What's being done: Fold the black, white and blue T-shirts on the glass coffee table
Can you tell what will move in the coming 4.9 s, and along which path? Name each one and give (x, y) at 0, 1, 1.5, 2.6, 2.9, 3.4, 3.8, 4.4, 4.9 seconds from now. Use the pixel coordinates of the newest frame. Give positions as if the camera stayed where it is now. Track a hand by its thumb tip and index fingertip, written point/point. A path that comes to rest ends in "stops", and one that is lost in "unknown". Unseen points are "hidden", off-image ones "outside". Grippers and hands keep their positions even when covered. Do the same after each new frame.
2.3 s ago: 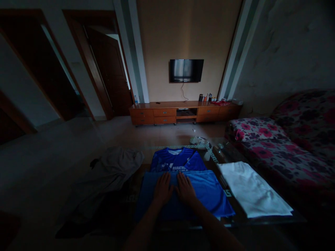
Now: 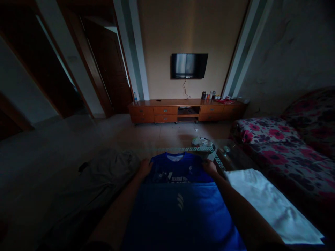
blue T-shirt: (180, 199) (181, 208) (183, 224) (184, 224) (183, 223) (183, 218) stops
left hand: (152, 163)/(149, 160) (149, 168)/(152, 166) (141, 242)/(149, 228) (157, 229)/(161, 216) (171, 205)/(173, 191) (171, 200)/(168, 183) (154, 195)/(150, 181) (178, 220)/(177, 198) (159, 217)/(156, 196)
right hand: (203, 162)/(202, 159) (207, 166)/(205, 164) (225, 243)/(213, 223) (211, 225)/(211, 211) (183, 206)/(184, 192) (179, 200)/(183, 185) (206, 194)/(212, 182) (181, 213)/(184, 195) (206, 210)/(211, 194)

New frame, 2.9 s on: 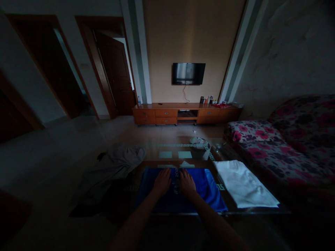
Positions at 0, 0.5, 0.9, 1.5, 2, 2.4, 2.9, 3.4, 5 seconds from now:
left hand: (170, 179)/(172, 171) (171, 177)/(169, 166) (158, 174)/(155, 165) (176, 189)/(175, 176) (161, 187)/(159, 174) (170, 194)/(169, 181) (161, 185)/(158, 177) (170, 179)/(169, 169) (151, 183)/(152, 182)
right hand: (179, 179)/(180, 172) (176, 177)/(180, 168) (197, 175)/(202, 167) (178, 185)/(180, 174) (196, 184)/(200, 174) (187, 192)/(189, 180) (196, 185)/(201, 177) (178, 179)/(180, 170) (179, 179)/(178, 176)

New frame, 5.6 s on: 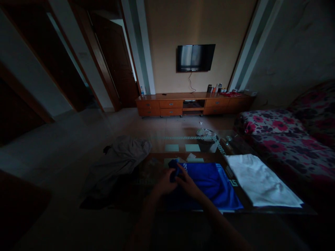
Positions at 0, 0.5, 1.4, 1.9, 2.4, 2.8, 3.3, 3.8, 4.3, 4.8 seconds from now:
blue T-shirt: (199, 186) (202, 186) (210, 184) (211, 186) (208, 187) (207, 183) (197, 195) (189, 193) (190, 182) (188, 173)
left hand: (176, 182)/(177, 170) (175, 181)/(177, 172) (171, 172)/(168, 163) (172, 173)/(170, 165) (174, 174)/(174, 169) (183, 174)/(183, 164) (194, 189)/(193, 172) (183, 176)/(183, 169) (174, 176)/(174, 170) (168, 156)/(166, 153)
right hand: (177, 179)/(177, 164) (181, 181)/(177, 169) (223, 181)/(213, 161) (224, 182)/(220, 168) (214, 170)/(215, 172) (210, 168)/(210, 164) (199, 183)/(193, 177) unknown

